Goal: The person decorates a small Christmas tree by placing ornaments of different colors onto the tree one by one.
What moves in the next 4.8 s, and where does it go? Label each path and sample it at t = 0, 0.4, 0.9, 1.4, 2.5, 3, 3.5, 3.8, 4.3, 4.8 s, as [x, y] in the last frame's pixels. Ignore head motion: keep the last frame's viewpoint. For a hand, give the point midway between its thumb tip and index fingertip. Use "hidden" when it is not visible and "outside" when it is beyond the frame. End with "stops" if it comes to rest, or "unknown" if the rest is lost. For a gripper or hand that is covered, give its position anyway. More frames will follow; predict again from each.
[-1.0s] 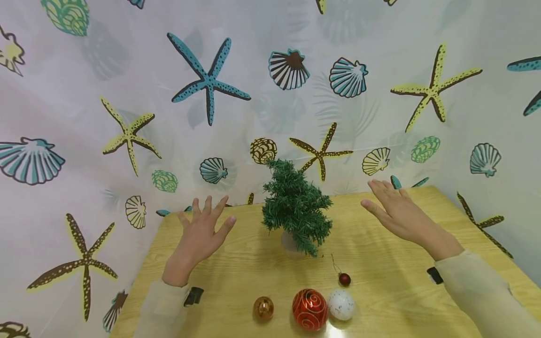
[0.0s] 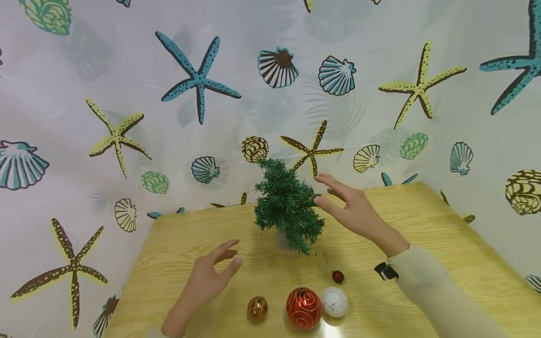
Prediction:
gold ball ornament: [257, 308] [257, 308] [257, 308] [256, 304] [255, 289] [253, 273] [253, 257] [256, 244] [262, 232] [265, 226]
left hand: [244, 245] [254, 263] [257, 282] [259, 290] [261, 283] [258, 267] [258, 252] [261, 239] [267, 229] [268, 225]
right hand: [315, 188] [302, 189] [296, 193] [294, 196] unknown

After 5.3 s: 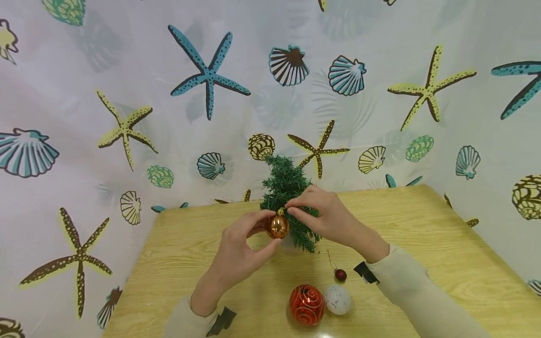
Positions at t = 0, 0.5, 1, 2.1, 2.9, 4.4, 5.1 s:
gold ball ornament: [278, 226] [278, 227] [280, 228] [286, 218] [283, 216] [279, 227] [276, 228]
left hand: [279, 225] [280, 226] [281, 226] [282, 198] [284, 191] [281, 206] [279, 184]
right hand: [289, 209] [286, 213] [288, 206] [290, 203] [292, 199] [293, 202] [310, 202]

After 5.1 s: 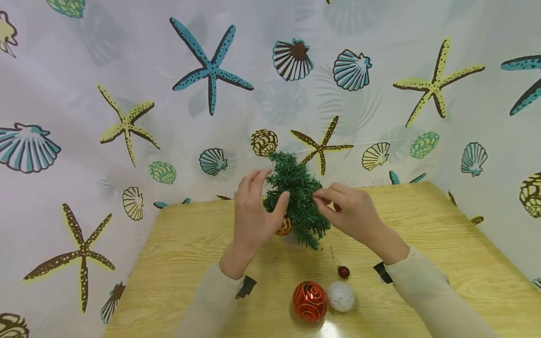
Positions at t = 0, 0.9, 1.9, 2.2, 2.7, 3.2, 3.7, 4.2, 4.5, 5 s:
small dark red ball ornament: [343, 271] [343, 271] [343, 271] [345, 267] [345, 268] [343, 266] [342, 250] [341, 237] [338, 230] [331, 219]
right hand: [314, 199] [333, 230] [336, 263] [335, 264] [335, 267] [335, 263] [335, 249] [335, 236] [333, 230] [328, 220]

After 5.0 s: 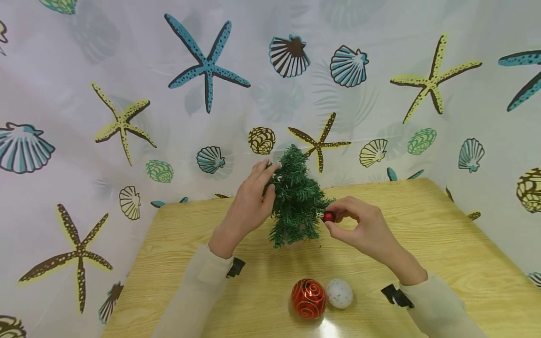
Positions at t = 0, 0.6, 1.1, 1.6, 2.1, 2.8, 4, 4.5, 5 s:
small dark red ball ornament: [328, 217] [321, 208] [317, 205] [315, 206] [308, 214] [303, 222] [299, 245] [305, 243] [305, 244]
left hand: [278, 174] [280, 180] [297, 198] [300, 204] [297, 199] [301, 205] [292, 224] stops
right hand: [326, 218] [319, 210] [315, 207] [312, 208] [306, 213] [303, 211] [300, 224] stops

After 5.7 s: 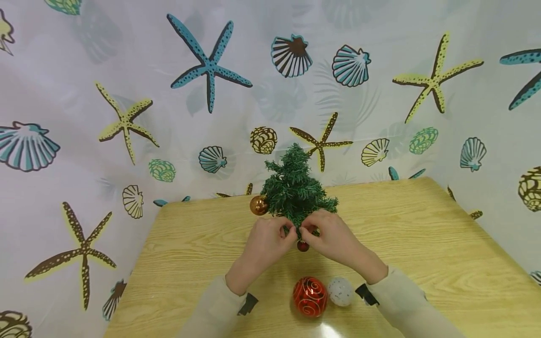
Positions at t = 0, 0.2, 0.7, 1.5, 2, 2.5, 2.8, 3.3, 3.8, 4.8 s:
left hand: [295, 227] [295, 226] [295, 226] [290, 176] stops
right hand: [301, 228] [300, 228] [301, 228] [308, 226] [313, 226] [314, 226] [317, 233] [323, 256] [329, 274] [331, 276]

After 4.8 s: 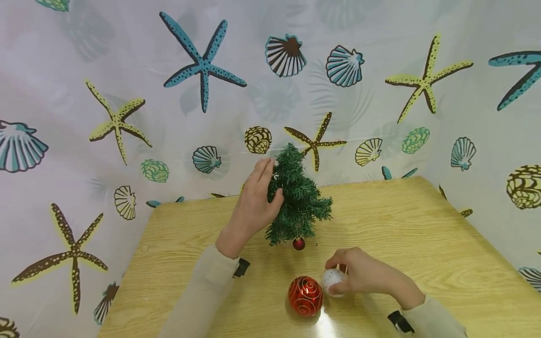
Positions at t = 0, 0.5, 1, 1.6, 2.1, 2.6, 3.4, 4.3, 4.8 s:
white speckled ball ornament: [335, 283] [327, 261] [322, 246] [322, 237] [319, 228] [319, 226] [312, 231] [299, 232] [293, 236]
left hand: [279, 174] [277, 173] [277, 171] [282, 173] [301, 203] [302, 211] [298, 199] [301, 207] [294, 210]
right hand: [326, 276] [321, 256] [319, 241] [321, 232] [320, 224] [318, 222] [312, 228] [303, 212] [291, 215]

